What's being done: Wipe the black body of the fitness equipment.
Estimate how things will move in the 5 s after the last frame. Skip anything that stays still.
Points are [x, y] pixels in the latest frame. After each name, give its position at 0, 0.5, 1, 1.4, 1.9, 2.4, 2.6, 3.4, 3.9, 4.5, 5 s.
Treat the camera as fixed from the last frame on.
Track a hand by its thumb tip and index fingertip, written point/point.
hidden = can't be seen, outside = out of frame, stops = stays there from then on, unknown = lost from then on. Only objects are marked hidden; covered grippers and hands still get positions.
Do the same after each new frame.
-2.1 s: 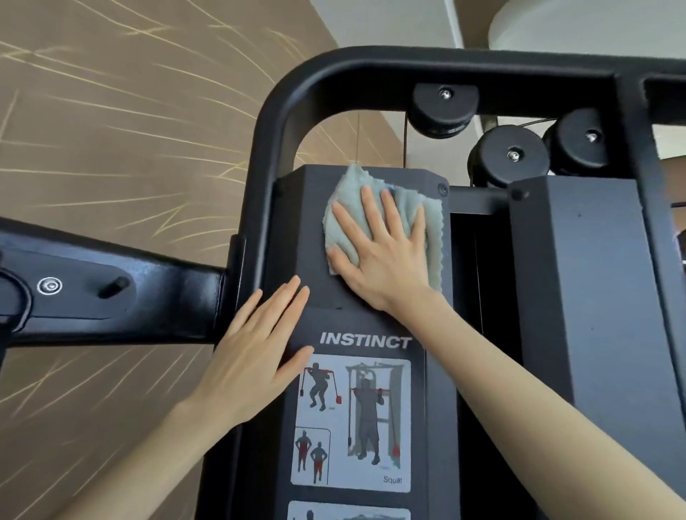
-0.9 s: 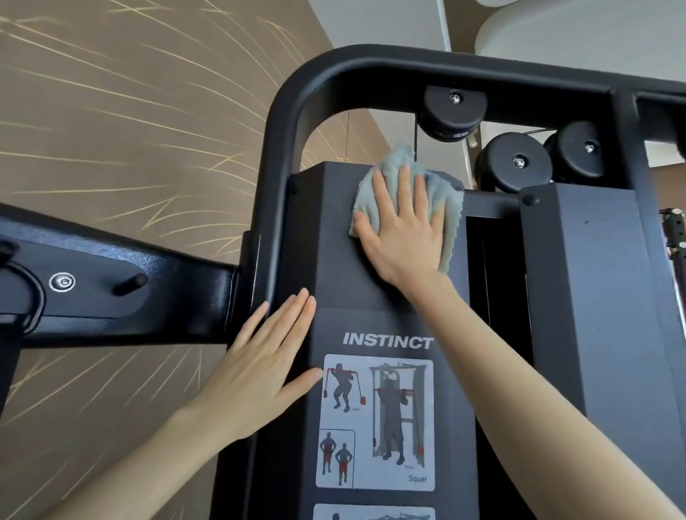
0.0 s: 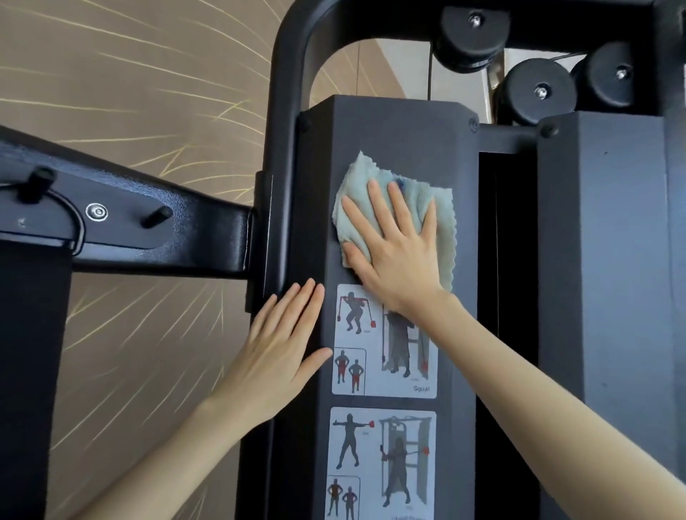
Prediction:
light blue cleaning cloth: [394, 220] [400, 293] [412, 417] [434, 322] [404, 327] [386, 471] [400, 353] [435, 390] outside outside outside
left hand: [331, 341]/[316, 285] [325, 471]/[316, 339] [338, 466]/[316, 356] [359, 452]/[332, 337] [349, 505]/[315, 388] outside/[312, 424] outside/[311, 423] outside/[296, 509] outside outside outside
right hand: [350, 238]/[351, 199] [354, 314]/[351, 268] [363, 435]/[365, 381] [391, 336]/[396, 292] [359, 349]/[359, 302] [344, 514]/[334, 455] [354, 386]/[352, 334] [399, 426]/[388, 376] outside outside outside

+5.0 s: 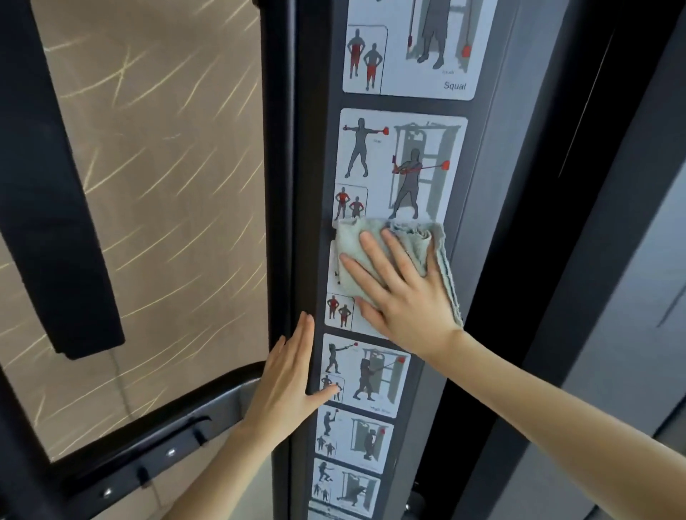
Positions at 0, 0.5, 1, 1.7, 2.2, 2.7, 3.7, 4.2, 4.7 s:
light blue cleaning cloth: [397, 268] [365, 350] [352, 416] [396, 405] [367, 466] [343, 446] [341, 499] outside outside
left hand: [342, 387]/[307, 315] [347, 426]/[307, 370] [340, 479]/[308, 426] [335, 494]/[302, 438] [330, 498]/[303, 455] [324, 514]/[302, 463] outside/[300, 509] outside outside
right hand: [356, 289]/[348, 246] [332, 365]/[326, 332] [326, 429]/[320, 403] [368, 418]/[361, 388] [341, 474]/[336, 449] [320, 458]/[314, 433] [321, 511]/[314, 490] outside outside

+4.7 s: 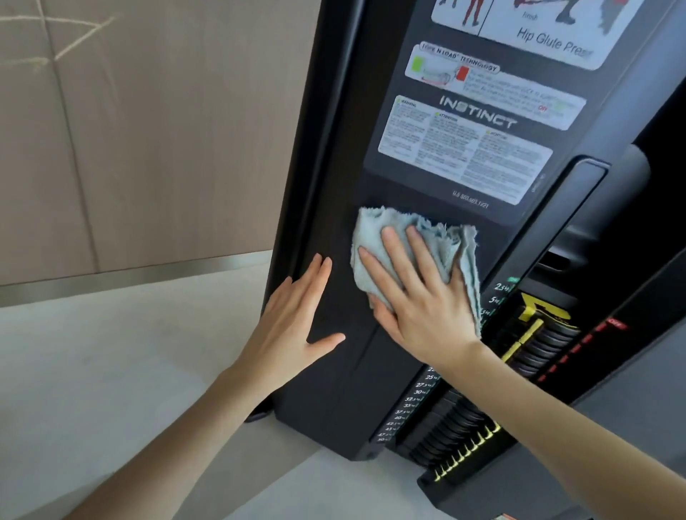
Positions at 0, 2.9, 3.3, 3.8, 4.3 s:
light blue cleaning cloth: [416, 263] [377, 319] [390, 273] [454, 239] outside
left hand: [346, 332]/[328, 256] [273, 323]/[319, 280] [272, 313]/[299, 259] [348, 289]/[365, 232] outside
right hand: [375, 288]/[371, 242] [338, 292]/[390, 291] [338, 275]/[347, 240] [408, 255]/[407, 203] outside

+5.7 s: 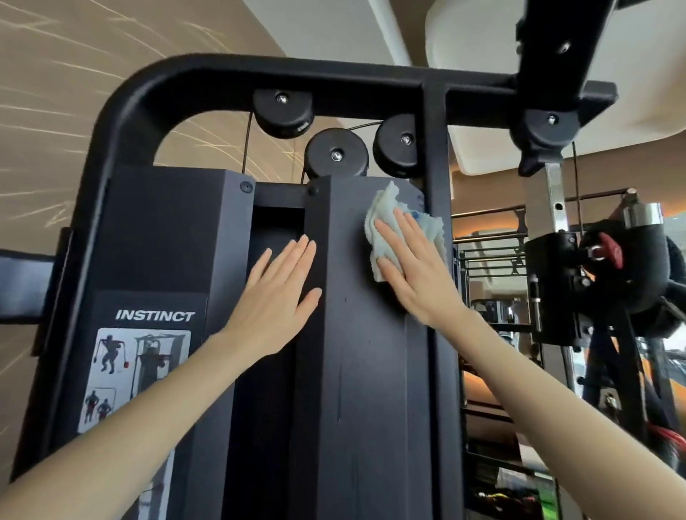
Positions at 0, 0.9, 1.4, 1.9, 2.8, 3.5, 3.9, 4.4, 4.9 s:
light blue cleaning cloth: [403, 231] [376, 221] [376, 298] [373, 416] [371, 418] [370, 424] outside [374, 482] [371, 485]
left hand: [318, 287]/[312, 239] [317, 324]/[315, 275] [316, 380]/[310, 323] [311, 422]/[306, 361] [304, 496]/[303, 433] outside/[300, 465] outside outside outside
right hand: [381, 256]/[379, 223] [340, 237]/[339, 205] [339, 313]/[338, 278] [330, 432]/[335, 386] [329, 433]/[335, 387] [328, 443]/[335, 397] outside [330, 501]/[339, 449] [328, 506]/[330, 454]

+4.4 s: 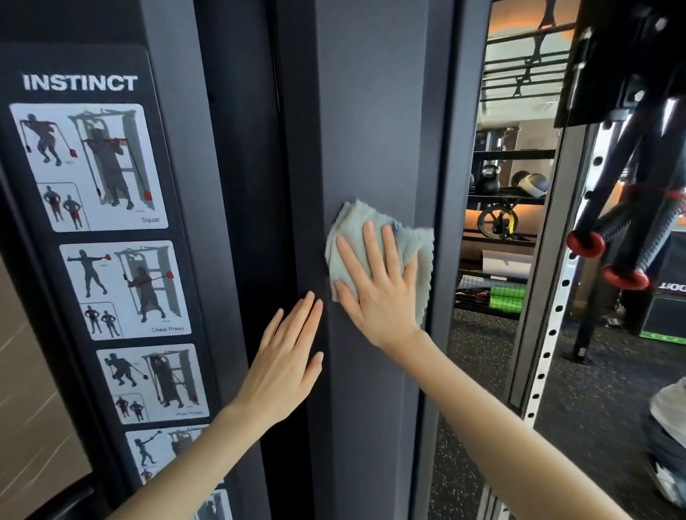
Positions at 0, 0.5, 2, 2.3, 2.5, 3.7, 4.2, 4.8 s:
light blue cleaning cloth: [381, 259] [378, 262] [376, 432] [377, 377] [378, 422] outside [368, 518] outside
left hand: [320, 349]/[317, 302] [315, 366]/[316, 315] [329, 477]/[319, 435] [331, 488]/[321, 446] [329, 504]/[325, 464] outside outside outside
right hand: [339, 277]/[344, 235] [337, 280]/[336, 240] [345, 445]/[343, 415] [344, 395]/[345, 362] [349, 436]/[349, 406] outside outside/[342, 505] outside/[340, 518]

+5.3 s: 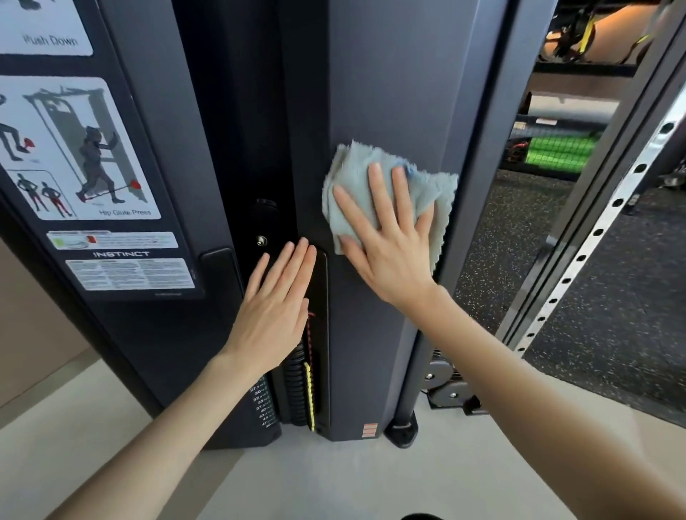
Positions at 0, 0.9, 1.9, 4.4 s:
light blue cleaning cloth: [389, 204] [377, 288] [377, 249] [368, 401]
left hand: [302, 296]/[307, 245] [304, 307]/[306, 261] [316, 354]/[321, 317] [294, 391]/[317, 367]
right hand: [344, 226]/[343, 182] [335, 296]/[347, 263] [341, 272]/[337, 237] [349, 389]/[382, 389]

